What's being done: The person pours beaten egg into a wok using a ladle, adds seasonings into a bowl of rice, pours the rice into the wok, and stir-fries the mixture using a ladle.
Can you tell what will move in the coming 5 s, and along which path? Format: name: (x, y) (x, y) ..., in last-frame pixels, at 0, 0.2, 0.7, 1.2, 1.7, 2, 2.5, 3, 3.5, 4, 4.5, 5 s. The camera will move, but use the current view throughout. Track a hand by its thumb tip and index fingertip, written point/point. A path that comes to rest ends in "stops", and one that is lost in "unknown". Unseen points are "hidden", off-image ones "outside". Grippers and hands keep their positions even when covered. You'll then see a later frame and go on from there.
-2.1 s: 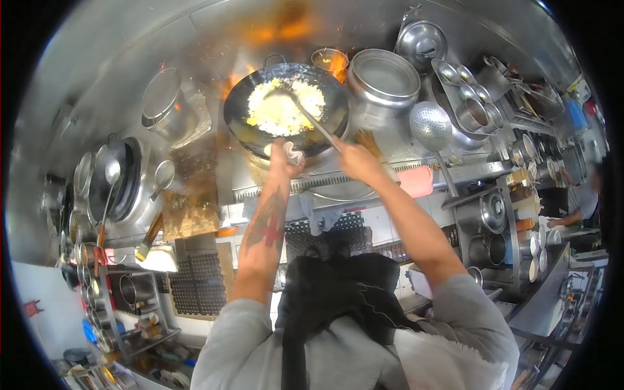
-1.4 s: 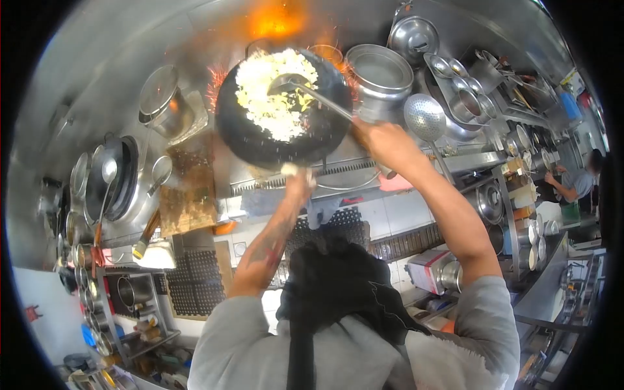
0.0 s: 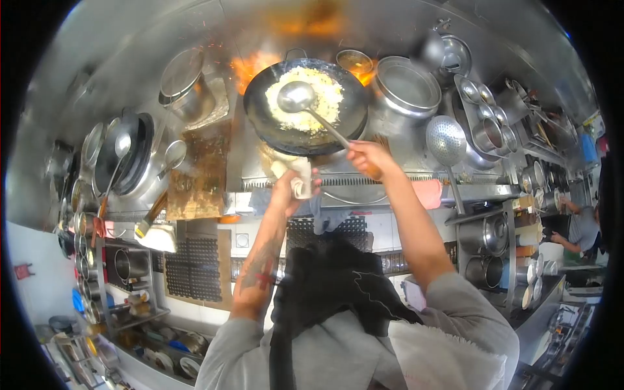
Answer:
black wok: (305, 107) (308, 102) (307, 120) (302, 122) (300, 110) (299, 107) (309, 106) (307, 102) (303, 120) (299, 127) (300, 111) (298, 105)
steel ladle with wooden handle: (327, 125) (343, 88) (405, 138) (350, 112) (338, 118) (359, 82) (325, 121) (340, 87) (411, 137) (346, 112) (338, 121) (324, 127)
white folded cloth: (298, 176) (310, 161) (296, 171) (307, 186) (311, 173) (304, 145) (300, 189) (311, 161) (292, 167) (303, 189) (311, 164) (299, 159)
left hand: (294, 168)/(308, 165) (304, 143)/(321, 148) (301, 155)/(305, 153) (312, 175)/(316, 173) (315, 160)/(318, 162) (305, 139)/(311, 141) (298, 183)/(309, 180) (304, 143)/(317, 147) (298, 155)/(302, 154) (308, 174)/(313, 175) (315, 158)/(319, 160) (296, 144)/(303, 146)
right hand: (351, 145)/(349, 137) (353, 128)/(353, 110) (471, 185)/(456, 155) (411, 164)/(401, 137) (379, 163)/(377, 142) (389, 129)/(382, 119) (353, 142)/(345, 137) (350, 125)/(352, 107) (474, 187)/(462, 156) (401, 161)/(391, 136) (387, 161)/(380, 143) (352, 145)/(345, 140)

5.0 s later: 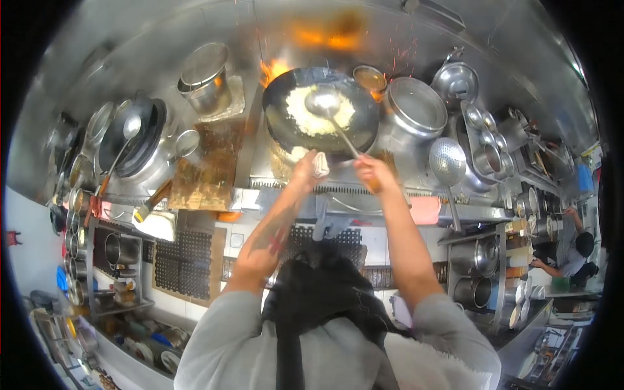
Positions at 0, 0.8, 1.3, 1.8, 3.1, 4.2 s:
black wok: (321, 111) (329, 112) (329, 112) (329, 112) (314, 131) (320, 114)
steel ladle with wooden handle: (342, 135) (358, 117) (370, 136) (356, 103) (427, 171) (348, 102)
white folded cloth: (314, 162) (293, 212) (293, 216) (319, 179) (314, 187) (275, 205)
left hand: (313, 147)/(319, 151) (294, 210)/(300, 201) (292, 214)/(301, 204) (315, 165)/(329, 166) (316, 167)/(322, 165) (277, 198)/(281, 194)
right hand: (367, 154)/(361, 149) (371, 160)/(372, 144) (376, 161)/(375, 150) (364, 136)/(365, 122) (498, 202)/(486, 182) (369, 142)/(367, 124)

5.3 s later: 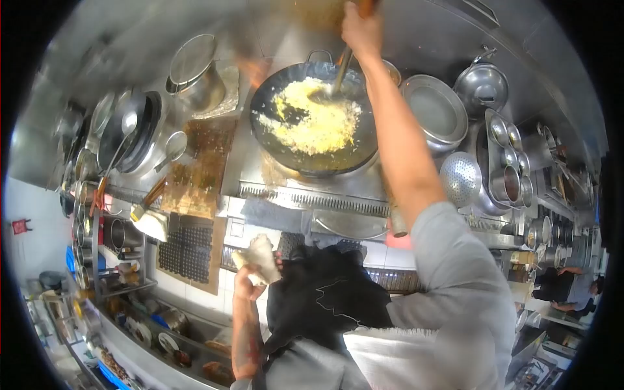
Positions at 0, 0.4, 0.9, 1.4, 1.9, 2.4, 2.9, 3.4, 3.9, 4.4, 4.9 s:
black wok: (314, 118) (314, 118) (315, 116) (314, 123) (310, 140) (303, 150) (303, 142) (314, 117) stops
steel ladle with wooden handle: (343, 64) (333, 93) (332, 135) (314, 154) (324, 192) (325, 201) (334, 170) (350, 62) (342, 96) (334, 84) (328, 113)
white folded cloth: (259, 258) (303, 209) (306, 172) (305, 197) (302, 223) (295, 228) (291, 201) (306, 172) (218, 279) (246, 322) (231, 284)
left hand: (254, 266)/(269, 242) (294, 196)/(314, 194) (308, 164)/(313, 165) (309, 193)/(312, 193) (308, 214)/(311, 211) (302, 214)/(305, 213) (299, 196)/(304, 194) (307, 169)/(313, 171) (218, 274)/(222, 269) (244, 311)/(247, 312) (239, 287)/(237, 282)
right hand: (338, 15)/(339, 33) (333, 34)/(338, 56) (347, 93)/(348, 120) (337, 128)/(331, 148) (330, 181)/(325, 192) (327, 176)/(324, 189) (326, 129)/(323, 153) outside (361, 34)/(357, 50) (337, 26)/(337, 41) (362, 59)/(357, 80)

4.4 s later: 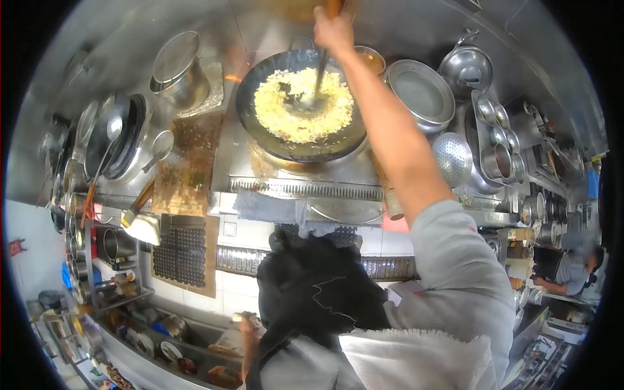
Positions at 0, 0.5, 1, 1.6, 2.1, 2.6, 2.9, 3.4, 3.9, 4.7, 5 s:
black wok: (301, 105) (301, 105) (301, 105) (301, 105) (301, 105) (300, 108) (305, 106) (293, 142) (296, 119) (289, 128) (292, 124)
steel ladle with wooden handle: (322, 66) (318, 93) (304, 98) (326, 70) (320, 72) (310, 87) (336, 82) (326, 120) (326, 127) (327, 135) (326, 44)
white folded cloth: (248, 321) (229, 283) (221, 248) (233, 284) (247, 267) (303, 162) (304, 161) (288, 192) (291, 171) (286, 175) (293, 194)
left hand: (245, 310)/(247, 311) (237, 285)/(235, 280) (228, 250)/(229, 250) (238, 281)/(239, 283) (249, 264)/(255, 258) (302, 147)/(311, 151) (305, 148)/(310, 150) (293, 181)/(296, 181) (293, 166)/(298, 167) (290, 172)/(294, 172) (299, 181)/(303, 180)
right hand: (323, 10)/(323, 25) (351, 38)/(346, 59) (326, 66)/(327, 87) (343, 27)/(344, 43) (309, 26)/(315, 41) (317, 24)/(320, 43) (347, 33)/(353, 53) (339, 39)/(333, 71) (340, 87)/(334, 107) (326, 75)/(323, 103) outside

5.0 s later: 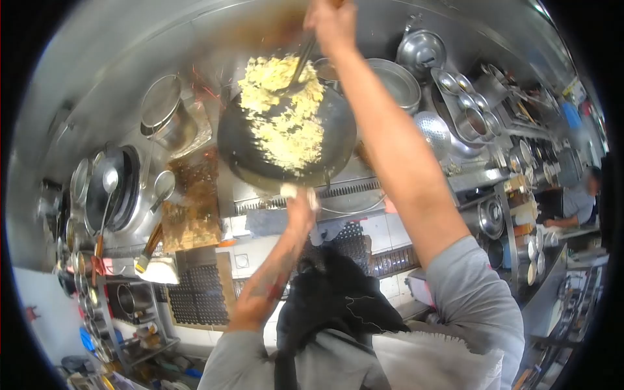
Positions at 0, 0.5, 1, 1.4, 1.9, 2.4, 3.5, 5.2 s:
black wok: (287, 133) (284, 117) (284, 117) (284, 117) (286, 121) (290, 124) (279, 131) (284, 116)
steel ladle with wooden handle: (305, 57) (324, 78) (305, 70) (295, 94) (307, 121) (310, 126) (310, 126) (314, 137)
white folded cloth: (300, 195) (251, 245) (256, 252) (283, 218) (296, 166) (303, 186) (294, 173) (280, 242)
left hand: (303, 182)/(307, 181) (257, 233)/(258, 228) (258, 255)/(256, 236) (277, 212)/(289, 205) (295, 156)/(300, 157) (311, 186)/(312, 182) (298, 168)/(303, 168) (279, 242)/(288, 228)
right hand: outside/(311, 15) (321, 28)/(323, 44) (290, 27)/(293, 41) (286, 54)/(290, 64) (313, 88)/(318, 105) (321, 103)/(318, 120) (306, 77)/(308, 97) (332, 146)/(325, 145)

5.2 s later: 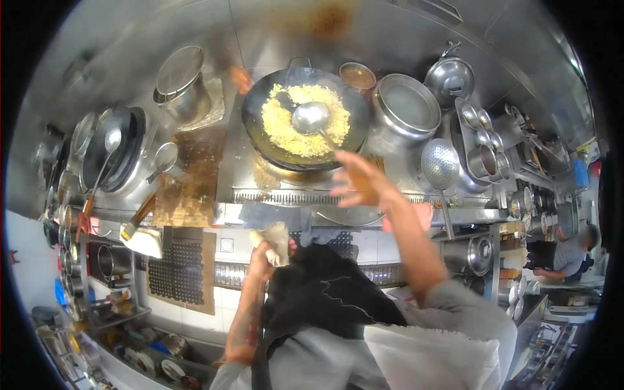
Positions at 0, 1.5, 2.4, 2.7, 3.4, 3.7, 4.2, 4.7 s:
black wok: (305, 117) (310, 125) (291, 166) (299, 127) (306, 124) (306, 124) (311, 117) (296, 162)
steel ladle with wooden handle: (331, 145) (374, 149) (421, 198) (340, 137) (340, 118) (335, 132) (329, 123) (423, 201)
white folded cloth: (273, 242) (306, 167) (297, 218) (307, 194) (256, 231) (266, 231) (305, 170) (301, 210)
left hand: (272, 242)/(283, 229) (307, 157)/(313, 158) (299, 197)/(302, 195) (310, 184)/(312, 182) (264, 220)/(263, 213) (265, 232)/(270, 219) (304, 156)/(312, 160) (305, 188)/(308, 186)
right hand: (347, 159)/(340, 155) (414, 200)/(406, 175) (495, 229)/(477, 200) (379, 195)/(375, 173) (360, 167)/(359, 142) (347, 166)/(345, 150) (343, 156)/(341, 138) (489, 244)/(477, 214)

